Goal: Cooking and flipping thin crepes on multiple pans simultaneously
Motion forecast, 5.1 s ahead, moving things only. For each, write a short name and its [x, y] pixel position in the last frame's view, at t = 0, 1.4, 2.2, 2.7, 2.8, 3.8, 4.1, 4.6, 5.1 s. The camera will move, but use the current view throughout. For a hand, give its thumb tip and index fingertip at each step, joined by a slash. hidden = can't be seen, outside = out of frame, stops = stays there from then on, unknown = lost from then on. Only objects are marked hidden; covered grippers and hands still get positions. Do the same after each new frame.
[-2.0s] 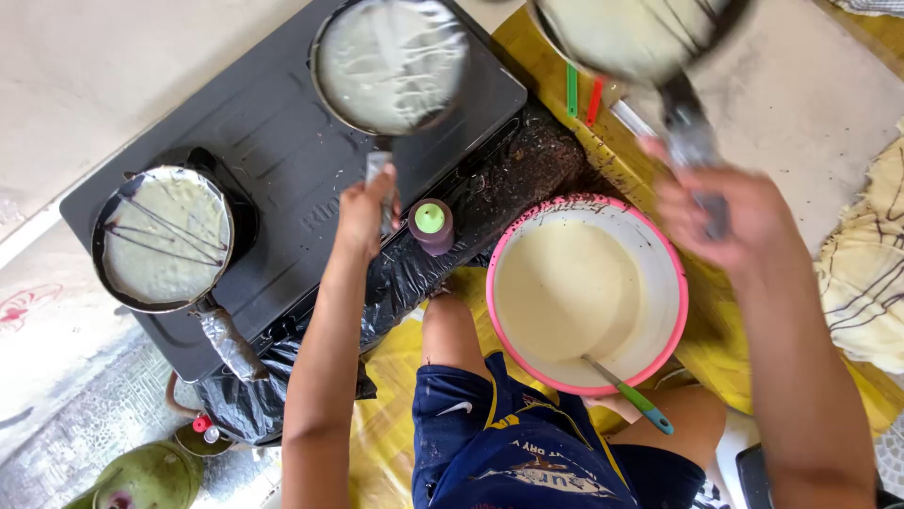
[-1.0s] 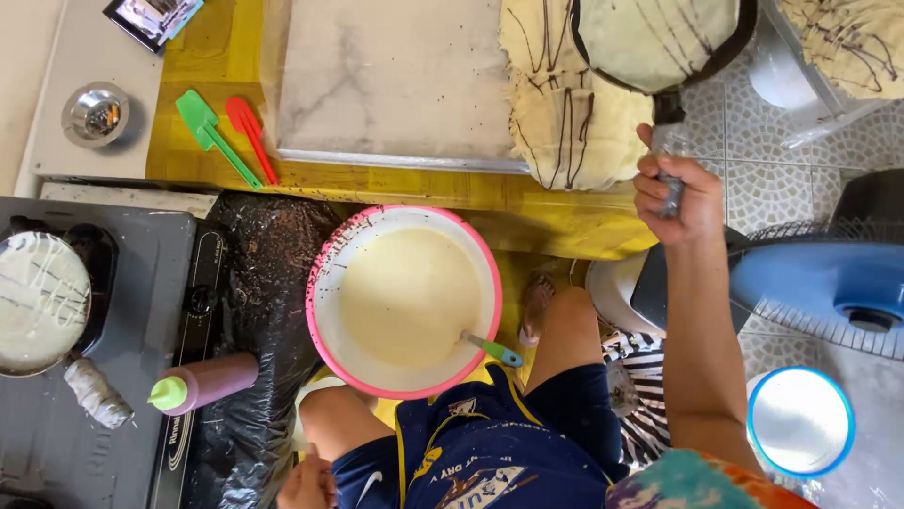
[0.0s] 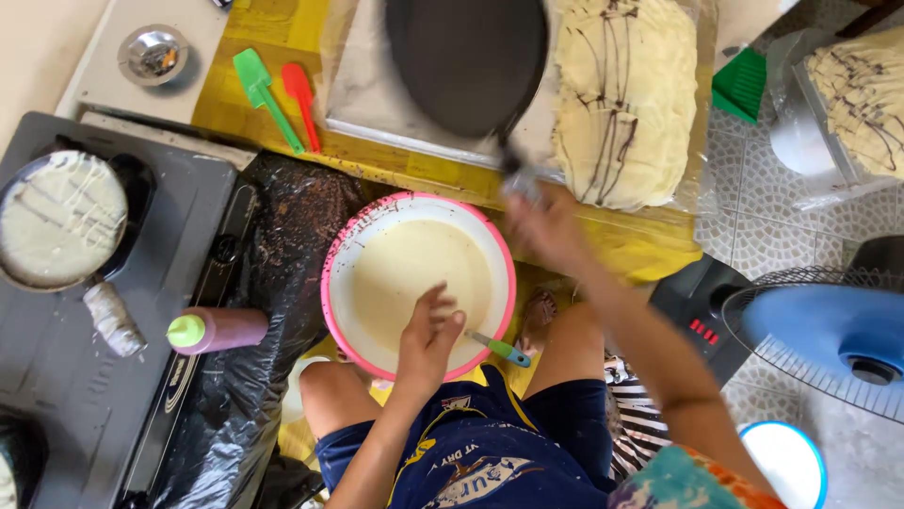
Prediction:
black crepe pan with wrapped handle: [466, 49] [428, 329] [61, 458] [300, 333] [328, 323] [364, 299] [347, 307] [381, 259] [426, 300]
purple squeeze bottle with green cap: [219, 329] [475, 340] [257, 313] [218, 325] stops
metal ladle with green handle: [497, 346] [497, 346] [482, 345] [472, 344] [471, 344] [427, 335] [416, 317] [410, 352] [461, 298]
left hand: [460, 312]/[443, 287] [420, 427]/[423, 438] outside [328, 461]/[314, 466] [345, 442]/[330, 448] [357, 374]/[361, 394] [338, 391]/[355, 412] [390, 367]/[406, 379] [401, 390]/[396, 405]
right hand: [506, 193]/[511, 214] [463, 377]/[469, 324] [243, 347]/[256, 280] [463, 338]/[462, 314] [495, 340]/[502, 328] [517, 346]/[493, 322] [504, 331]/[480, 307] [510, 370]/[485, 341] [524, 331]/[524, 301]

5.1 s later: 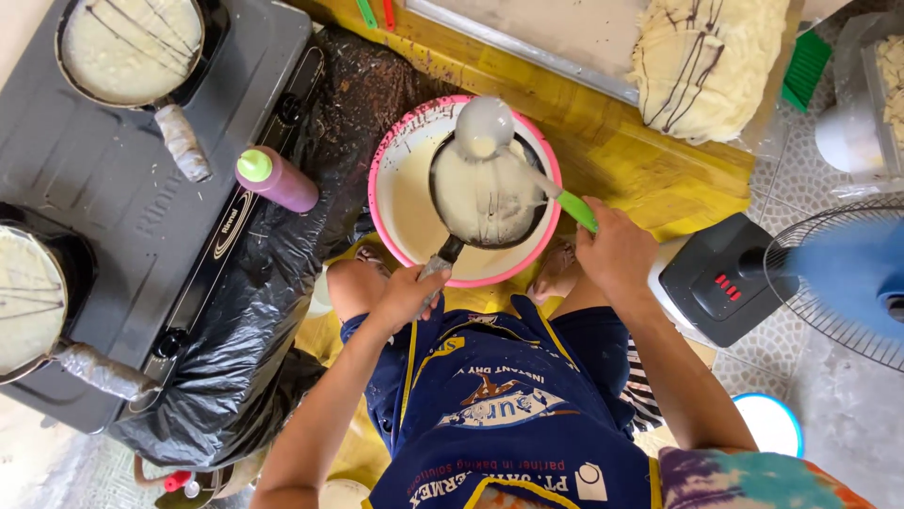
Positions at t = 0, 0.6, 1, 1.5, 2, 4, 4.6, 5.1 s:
black crepe pan with wrapped handle: [487, 189] [489, 168] [460, 177] [457, 193] [432, 192] hidden [12, 307] [12, 307]
black crepe pan with wrapped handle: [21, 301] [21, 301] [21, 301] [21, 301] [21, 301] outside [360, 86] [191, 308]
metal ladle with green handle: [537, 175] [563, 210] [545, 229] [516, 256] [545, 265] stops
left hand: [449, 272]/[440, 288] [455, 267]/[455, 283] [410, 264]/[390, 272] [391, 270]/[388, 278] [350, 317]/[334, 296] unknown
right hand: [584, 227]/[587, 200] [630, 264]/[631, 241] [584, 263]/[583, 251] [527, 276]/[542, 267] [317, 320]/[302, 297] [738, 100]/[776, 44] [496, 196]/[455, 238] [271, 223]/[286, 149]

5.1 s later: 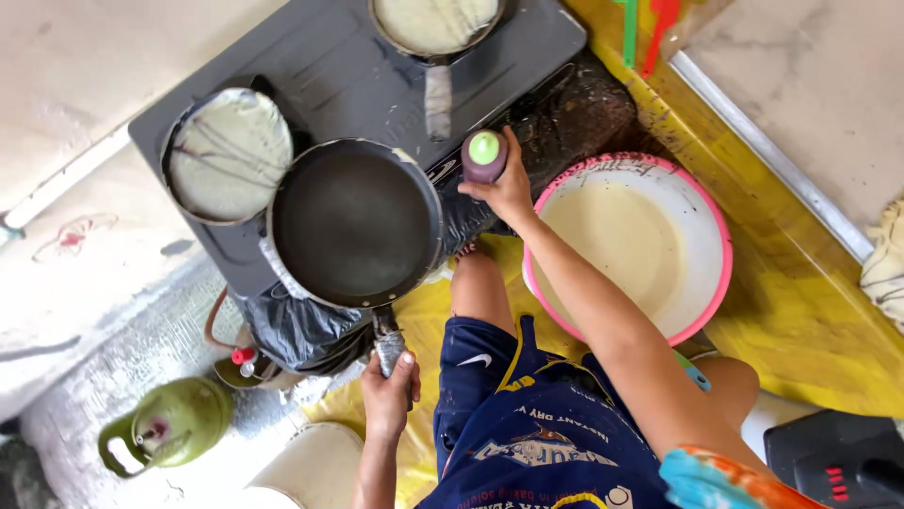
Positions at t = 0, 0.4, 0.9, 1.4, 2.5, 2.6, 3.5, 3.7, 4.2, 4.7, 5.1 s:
black crepe pan with wrapped handle: [355, 223] [513, 247] [631, 277] [458, 180] [659, 259] [667, 256] [590, 238] [604, 236] [610, 218] [602, 211] [662, 218]
purple squeeze bottle with green cap: [483, 157] [596, 269] [719, 305] [630, 170] [494, 154] stops
metal ladle with green handle: [691, 370] [691, 370] [691, 370] [691, 370] [691, 370] [691, 370] [704, 318] [725, 324] [708, 286] [724, 254] [703, 282]
left hand: [410, 348]/[410, 362] [488, 353]/[482, 371] [573, 366]/[558, 380] [473, 330]/[470, 339] [590, 368]/[571, 381] [597, 361]/[574, 379] [527, 313]/[495, 317] [530, 296]/[501, 295] [561, 279]/[546, 301] [558, 308]/[563, 330] [599, 296]/[594, 323]
right hand: [461, 187]/[507, 131] [574, 300]/[588, 237] [698, 346]/[719, 297] [596, 196]/[642, 141] [788, 491]/[797, 479] outside/[752, 486] [751, 353]/[748, 355] [788, 383]/[795, 367] [760, 367]/[770, 336] [788, 341]/[789, 311] [772, 368]/[774, 337]

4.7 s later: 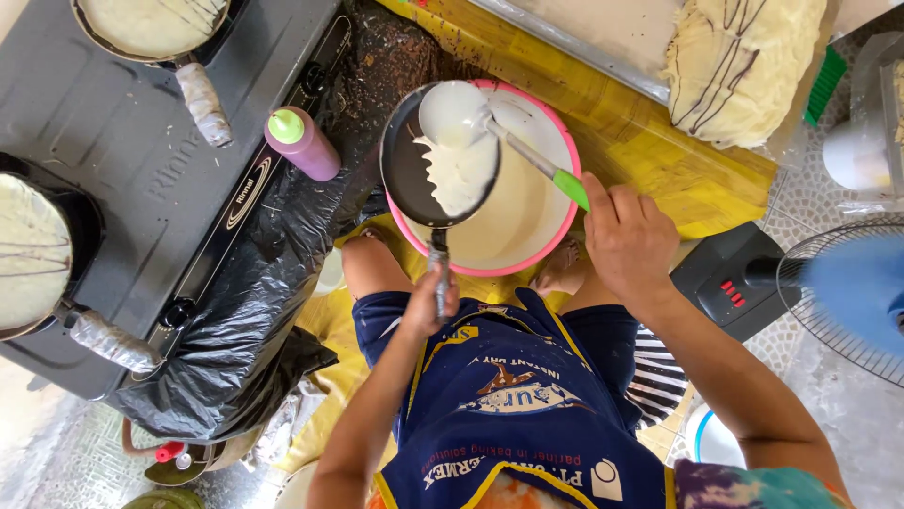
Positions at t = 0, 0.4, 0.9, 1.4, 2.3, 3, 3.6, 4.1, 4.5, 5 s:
black crepe pan with wrapped handle: [151, 20] [151, 20] [151, 20] [151, 20] [151, 20] [151, 20] outside [565, 51] outside outside
black crepe pan with wrapped handle: [439, 154] [487, 138] [512, 181] [544, 175] [499, 173] [459, 175] outside outside outside outside
metal ladle with green handle: [525, 150] [525, 181] [558, 175] [609, 155] [533, 243] [549, 251] stops
left hand: [436, 260]/[452, 278] [460, 233]/[469, 259] [468, 250]/[457, 271] [490, 272]/[488, 291] [419, 252]/[394, 257] [436, 260]/[428, 269] [271, 128]/[290, 156] [194, 76]/[221, 99] [162, 73]/[213, 102] [282, 150]/[234, 175]
right hand: [601, 203]/[588, 177] [600, 231]/[589, 204] [600, 231]/[608, 205] [659, 236]/[666, 204] [558, 263]/[559, 260] [292, 200]/[299, 169] outside [621, 181]/[583, 172] [759, 126]/[765, 114] [770, 102]/[810, 51]

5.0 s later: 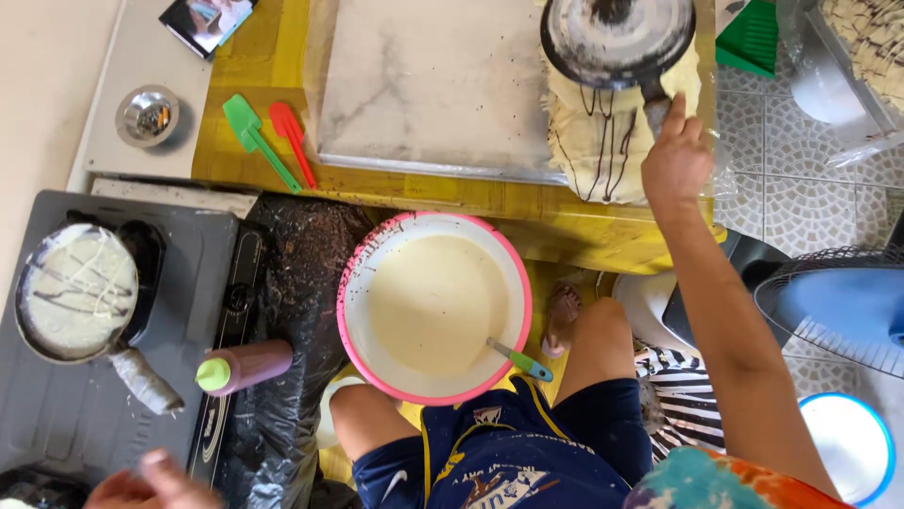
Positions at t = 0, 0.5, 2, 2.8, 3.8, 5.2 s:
black crepe pan with wrapped handle: [617, 31] [297, 218] [424, 352] outside [456, 287] [304, 380]
purple squeeze bottle with green cap: [246, 366] [246, 366] [477, 366] [243, 344] [236, 348] [236, 348]
red spatula: [291, 140] [291, 140] [291, 140] [291, 140] [579, 281] [384, 230]
left hand: [182, 446]/[155, 474] [431, 383]/[399, 352] [436, 462]/[431, 474] outside [439, 400]/[422, 423] outside
right hand: [670, 147]/[683, 97] [430, 313]/[416, 332] [480, 406]/[483, 338] [278, 362]/[254, 305] [583, 314]/[583, 300] [403, 270]/[383, 243]

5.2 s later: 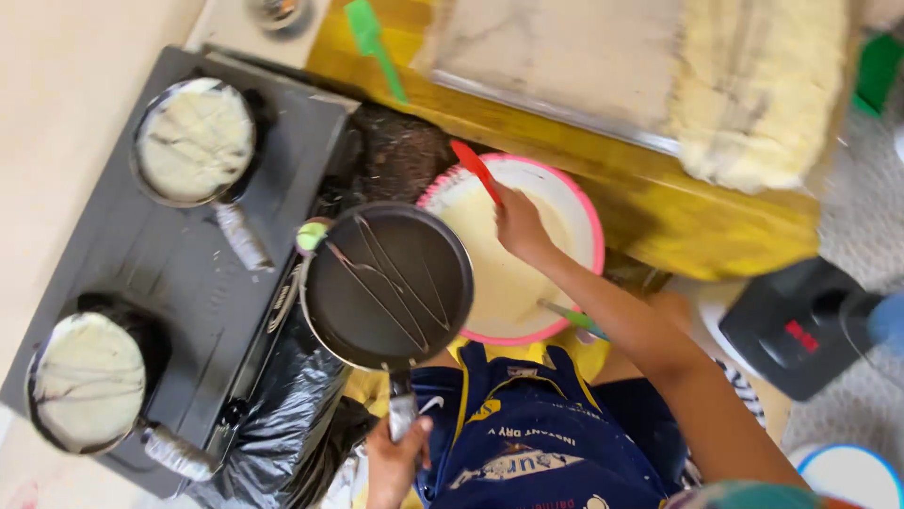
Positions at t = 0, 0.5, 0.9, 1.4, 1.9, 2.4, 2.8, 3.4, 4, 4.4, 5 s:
black crepe pan with wrapped handle: [386, 287] [410, 289] [455, 286] [471, 260] [448, 247] [461, 224] [515, 262] [535, 262] [472, 270] [491, 277] [493, 265]
metal ladle with green handle: [575, 318] [575, 318] [564, 297] [589, 296] [544, 266] [534, 270] [556, 264] [602, 261] [586, 279] [548, 315] [550, 339]
red spatula: [477, 173] [421, 92] stops
left hand: [431, 419]/[420, 431] [435, 406]/[427, 419] [455, 381]/[442, 397] [449, 340]/[425, 350] [442, 324]/[440, 347] [483, 331]/[486, 340] [490, 319]/[488, 342] [502, 355]/[495, 366] [454, 357]/[429, 361] [417, 364]/[415, 362] [443, 339]/[442, 339]
right hand: [504, 208]/[490, 177] [471, 183]/[465, 169] [587, 301]/[592, 309] [648, 319]/[649, 296] [617, 310]/[604, 281] [619, 320]/[603, 292] [614, 318]/[618, 287] [653, 318]/[664, 290] [627, 318]/[631, 304] [574, 330]/[579, 334] [337, 427]/[331, 403]

